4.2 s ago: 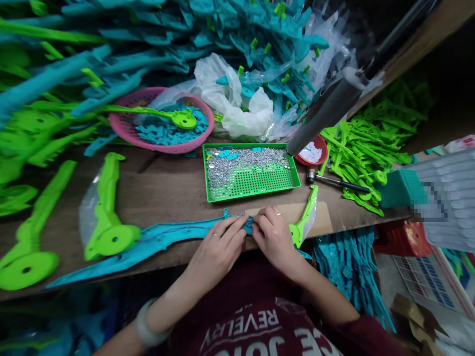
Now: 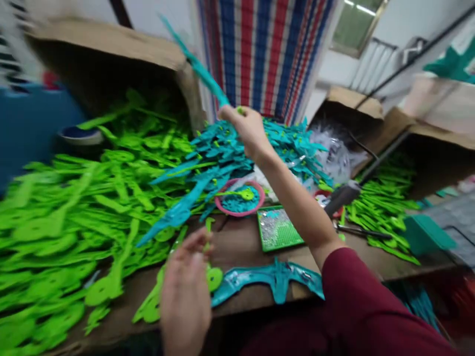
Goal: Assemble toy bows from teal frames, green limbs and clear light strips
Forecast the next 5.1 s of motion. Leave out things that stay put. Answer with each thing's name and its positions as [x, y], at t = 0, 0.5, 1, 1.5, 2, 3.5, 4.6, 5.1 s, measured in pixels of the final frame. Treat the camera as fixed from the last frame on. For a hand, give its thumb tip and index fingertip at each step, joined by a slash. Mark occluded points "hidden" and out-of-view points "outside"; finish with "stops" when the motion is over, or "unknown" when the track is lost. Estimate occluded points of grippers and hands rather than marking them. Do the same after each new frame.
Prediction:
teal bow frame cover half: [229, 109] [250, 182] [245, 244] [283, 280] [283, 276] [296, 265] [296, 272] [293, 273]
grey electric screwdriver: [340, 199] [340, 199] [340, 199] [340, 199] [340, 199] [338, 192] [312, 197] [312, 204]
green limb with clear strip: [209, 252] [209, 252] [209, 252] [211, 243] [206, 256] [228, 252] stops
left hand: [212, 259]/[213, 235] [280, 209]/[265, 205] [201, 268]/[220, 245] [220, 271]/[225, 242] [191, 291]/[198, 261] [304, 292]/[316, 278] [299, 298]/[305, 285] [299, 300]/[306, 290]
right hand: [226, 112]/[225, 124] [244, 292]/[256, 249] [310, 287]/[304, 266] [305, 283]/[288, 265] [303, 281]/[289, 263] [330, 204]/[322, 195] [295, 203]/[297, 201] unknown

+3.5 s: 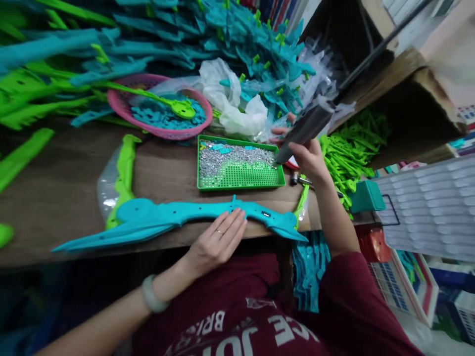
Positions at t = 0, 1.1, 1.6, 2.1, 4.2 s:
grey electric screwdriver: [306, 128] [270, 129] [264, 131] [253, 135] [293, 167]
left hand: [234, 237]/[252, 225] [227, 242]/[240, 230] [227, 244]/[239, 235] [227, 243]/[240, 230] [226, 237]/[236, 224]
right hand: [292, 143]/[286, 134] [246, 134]/[251, 135] unknown

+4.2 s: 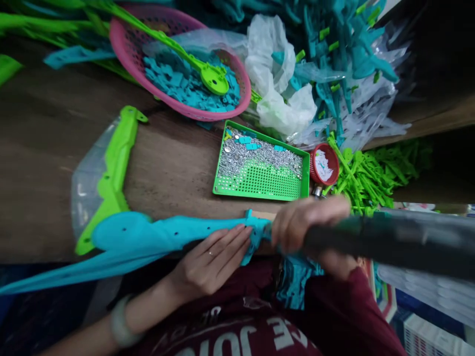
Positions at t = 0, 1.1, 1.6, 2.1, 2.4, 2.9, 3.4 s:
teal bow frame cover half: [251, 229] [242, 240] stops
grey electric screwdriver: [390, 242] [377, 247] [397, 209] [411, 184] [385, 164] [344, 156] [334, 145]
small teal battery cover: hidden hidden hidden hidden hidden [260, 143] [297, 206]
left hand: [237, 257]/[250, 242] [273, 276]/[281, 256] [271, 274]/[279, 260] [271, 154]/[271, 158] [276, 152]/[272, 156] [262, 144]/[258, 139] [298, 204]/[286, 206]
right hand: [283, 241]/[275, 230] [310, 257]/[309, 220] unknown

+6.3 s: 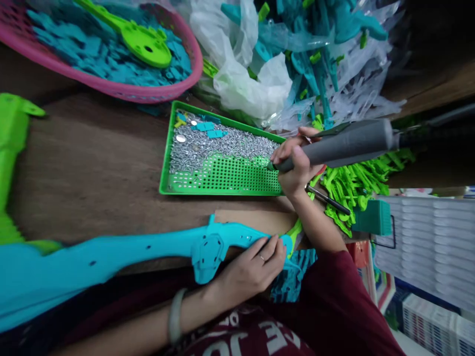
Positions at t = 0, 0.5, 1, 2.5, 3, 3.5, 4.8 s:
teal bow frame cover half: [209, 249] [198, 252] [202, 252] [200, 253] [197, 251] [199, 253] [202, 255]
grey electric screwdriver: [341, 145] [333, 138] [378, 158] [359, 261] [397, 307] [350, 329] [416, 265]
left hand: [274, 263]/[285, 250] [267, 273]/[277, 260] [264, 272]/[276, 255] [263, 273]/[273, 263] [257, 270]/[265, 274] [254, 274]/[259, 274] [262, 266]/[273, 264]
right hand: [297, 144]/[304, 128] [292, 141]/[291, 127] [320, 157]/[314, 129] [284, 278]/[281, 223] [310, 294]/[324, 257] [257, 311]/[257, 281] [358, 261]/[367, 232]

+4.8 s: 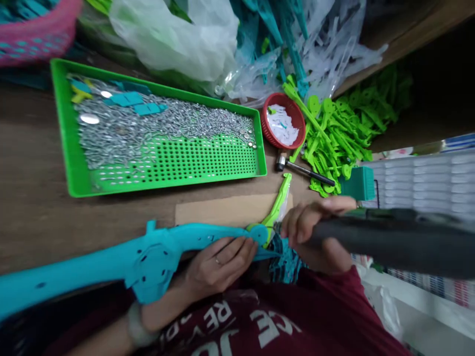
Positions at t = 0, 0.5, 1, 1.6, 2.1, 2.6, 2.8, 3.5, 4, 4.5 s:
teal bow frame cover half: [154, 262] [153, 264] [148, 258] [155, 253] [166, 271] [173, 296] [177, 329] [194, 318] [131, 309] hidden
grey electric screwdriver: hidden hidden [320, 106] [381, 192] hidden [380, 354] [437, 262] hidden hidden hidden
green limb with clear strip: [278, 206] [278, 206] [278, 206] [278, 206] [278, 206] [278, 206] [278, 206] [295, 220] [292, 235] [273, 239]
left hand: [242, 254]/[256, 249] [244, 256]/[256, 253] [244, 255]/[256, 247] [241, 257]/[258, 243] [241, 251]/[261, 244] [244, 252]/[264, 243] [243, 286]/[256, 285] [271, 261]/[264, 256] unknown
right hand: [328, 241]/[338, 206] [275, 302]/[273, 273] [275, 110]/[273, 97] [345, 198]/[340, 159] [308, 314]/[314, 278] [277, 300]/[269, 282] [314, 225]/[289, 186] [268, 245]/[263, 221] [173, 308]/[121, 276] [115, 336]/[77, 281]

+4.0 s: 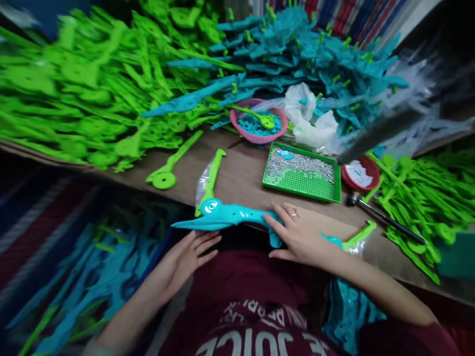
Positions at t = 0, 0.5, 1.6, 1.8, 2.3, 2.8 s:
teal bow frame cover half: [273, 225] [230, 225] [151, 201] [147, 201] [173, 211] [218, 230]
green limb with clear strip: [209, 181] [198, 191] [201, 198] [200, 197] [207, 198] [211, 201]
green limb with clear strip: [359, 239] [342, 235] [322, 220] [322, 220] [327, 225] [334, 227]
left hand: [199, 230]/[211, 230] [201, 229]/[213, 230] [204, 253]/[213, 245] [208, 258]/[213, 247] [211, 246]/[219, 242] [204, 242]/[220, 235]
right hand: [270, 255]/[263, 218] [260, 239]/[255, 211] [220, 253]/[206, 221] [217, 252]/[204, 220] [216, 255]/[201, 221] [200, 208]/[206, 193]

